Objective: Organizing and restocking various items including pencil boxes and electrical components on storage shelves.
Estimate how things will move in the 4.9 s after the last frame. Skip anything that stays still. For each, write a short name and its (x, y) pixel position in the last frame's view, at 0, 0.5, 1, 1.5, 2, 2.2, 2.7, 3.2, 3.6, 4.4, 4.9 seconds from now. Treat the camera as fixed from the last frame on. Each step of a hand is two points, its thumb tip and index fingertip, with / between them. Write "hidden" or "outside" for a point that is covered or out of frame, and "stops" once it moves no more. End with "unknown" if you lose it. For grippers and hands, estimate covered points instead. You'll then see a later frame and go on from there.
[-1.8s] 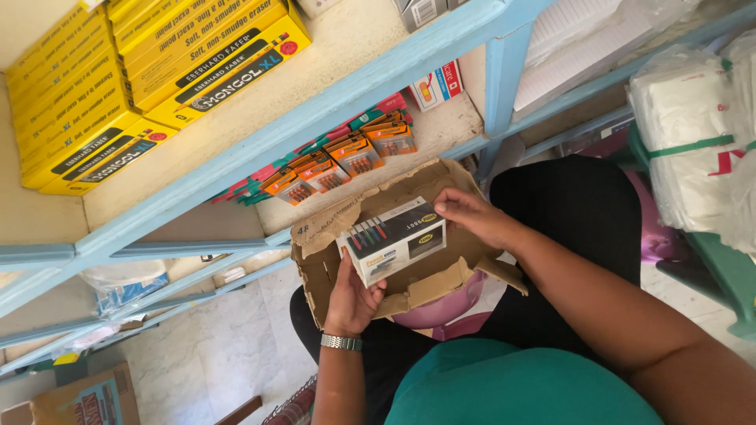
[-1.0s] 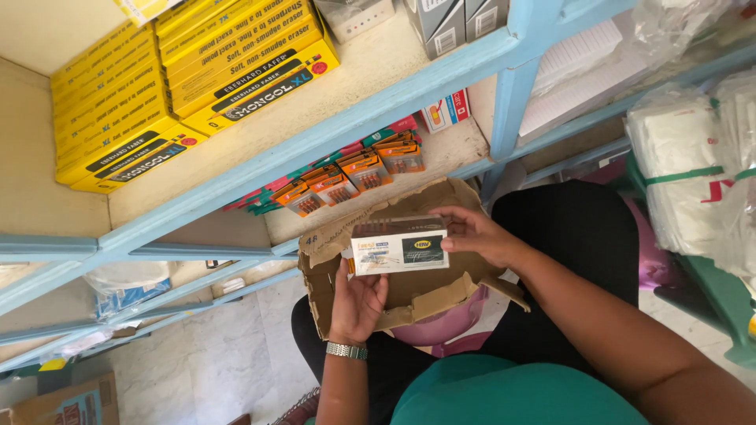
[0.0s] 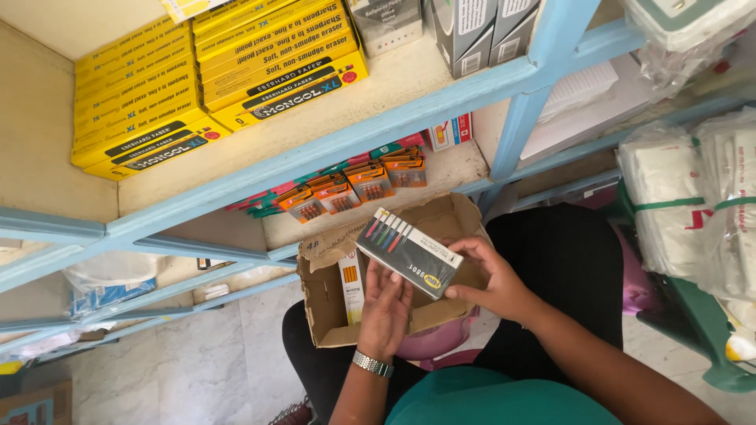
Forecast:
black ballpoint pen box: (408, 253) (416, 246) (421, 231) (424, 219) (416, 107) (411, 58) (411, 0) outside outside outside outside
left hand: (396, 276)/(381, 247) (394, 279)/(389, 256) (413, 312)/(385, 243) (422, 316)/(377, 239) (416, 217)/(354, 132) (417, 172)/(350, 77) (414, 103)/(361, 21) (405, 55)/outside (391, 70)/(383, 25) (386, 69)/outside (393, 68)/outside
right hand: (447, 297)/(448, 252) (452, 295)/(448, 266) (448, 298)/(451, 274) (455, 307)/(465, 284) (454, 209)/(471, 180) (458, 152)/(469, 117) (453, 80)/(464, 42) (430, 95)/(443, 36) (421, 97)/(417, 45) (410, 97)/(407, 13) (408, 79)/(404, 3)

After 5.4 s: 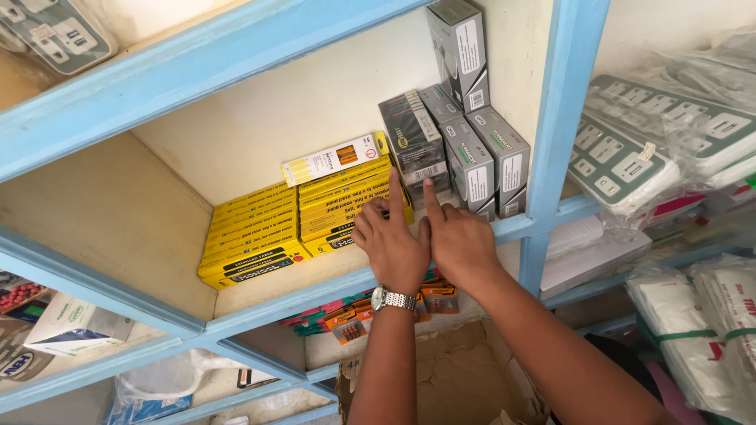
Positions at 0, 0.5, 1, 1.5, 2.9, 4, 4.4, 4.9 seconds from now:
white and yellow pencil pack: hidden hidden hidden hidden (391, 404) (455, 407) (451, 400) (445, 399)
left hand: (425, 221)/(395, 171) (424, 223)/(393, 175) (420, 222)/(395, 173) (418, 222)/(398, 172) (380, 399)/(368, 371) (441, 424)/(440, 406) outside/(410, 421) (416, 422)/(411, 406)
right hand: (427, 224)/(428, 181) (428, 224)/(457, 167) (421, 224)/(422, 179) (420, 222)/(433, 174) (469, 411)/(454, 386) (481, 403)/(470, 390) (481, 381)/(471, 362) (482, 374)/(472, 366)

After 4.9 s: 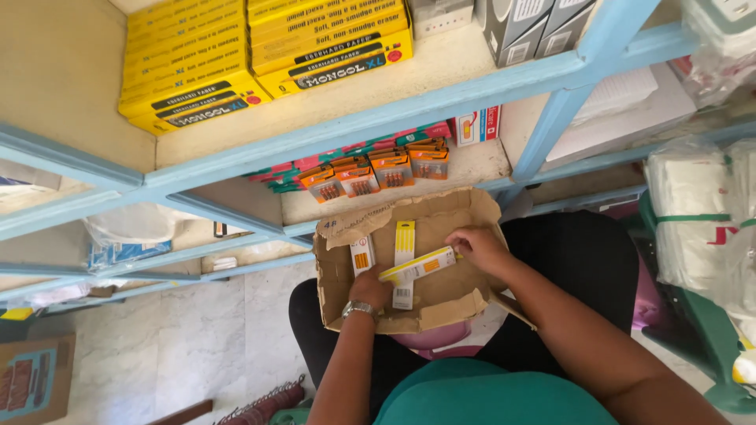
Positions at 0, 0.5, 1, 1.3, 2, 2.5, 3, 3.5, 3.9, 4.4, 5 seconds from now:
white and yellow pencil pack: (418, 266) (417, 264) (415, 253) (413, 242) (336, 81) outside outside outside outside outside outside
left hand: (388, 283)/(384, 269) (383, 278)/(380, 265) (370, 269)/(370, 254) (363, 253)/(357, 237) (254, 114)/(246, 94) outside outside outside outside outside outside
right hand: (458, 247)/(449, 239) (457, 260)/(447, 239) (456, 247)/(453, 237) (465, 240)/(462, 226) (437, 87)/(436, 57) outside outside outside outside outside outside

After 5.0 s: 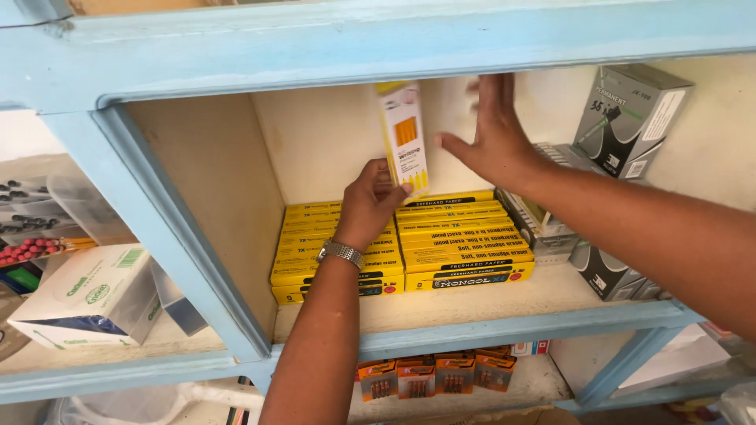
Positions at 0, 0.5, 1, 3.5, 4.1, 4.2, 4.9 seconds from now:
white and yellow pencil pack: (404, 137) (414, 162) (445, 194) hidden hidden hidden (479, 207)
white and yellow pencil pack: (398, 130) (416, 147) (441, 181) hidden hidden hidden hidden
left hand: (406, 186)/(396, 165) (397, 174)/(372, 157) (401, 205)/(386, 188) (319, 229)/(318, 223) outside outside outside
right hand: (436, 142)/(465, 71) (461, 180)/(453, 155) (496, 194)/(483, 175) outside outside outside outside

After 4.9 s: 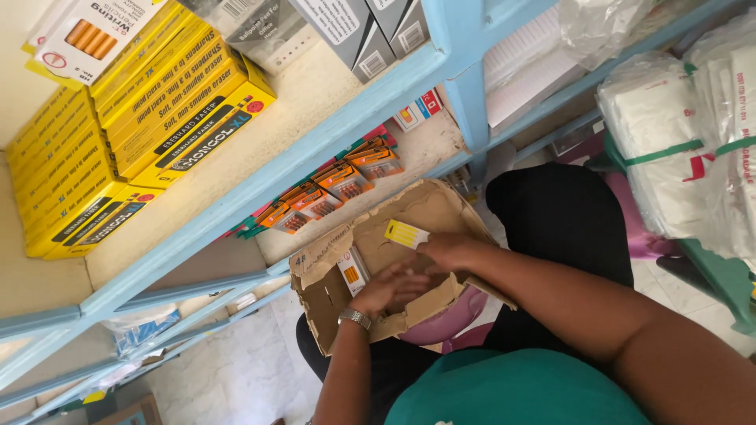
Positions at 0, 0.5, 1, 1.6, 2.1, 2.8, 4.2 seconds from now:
white and yellow pencil pack: (411, 236) (421, 247) (422, 279) (410, 262) (407, 263) (393, 266) (94, 106)
left hand: (409, 275)/(417, 268) (392, 256)/(402, 225) (406, 312)/(395, 293) (380, 286)/(380, 276) (383, 293)/(378, 283) (356, 298)/(353, 289) (28, 177)/(18, 173)
right hand: (431, 275)/(420, 253) (438, 259)/(428, 246) (442, 252)/(432, 246) (427, 231)/(429, 233) (430, 234)/(425, 230) (428, 234)/(424, 220) (171, 44)/(144, 35)

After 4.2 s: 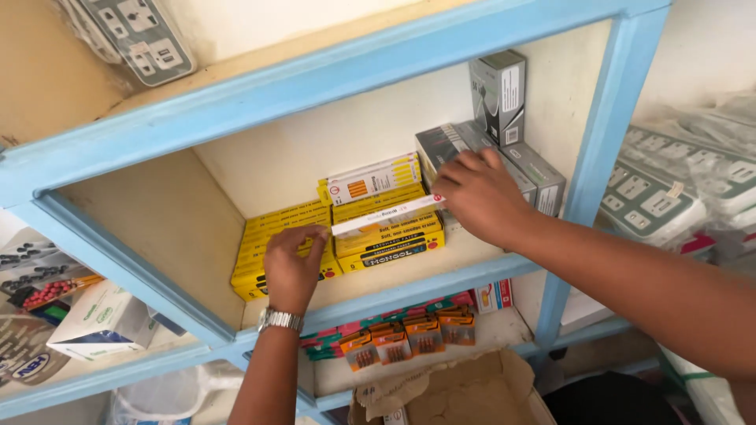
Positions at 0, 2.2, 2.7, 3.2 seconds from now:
white and yellow pencil pack: (387, 214) hidden hidden (366, 177)

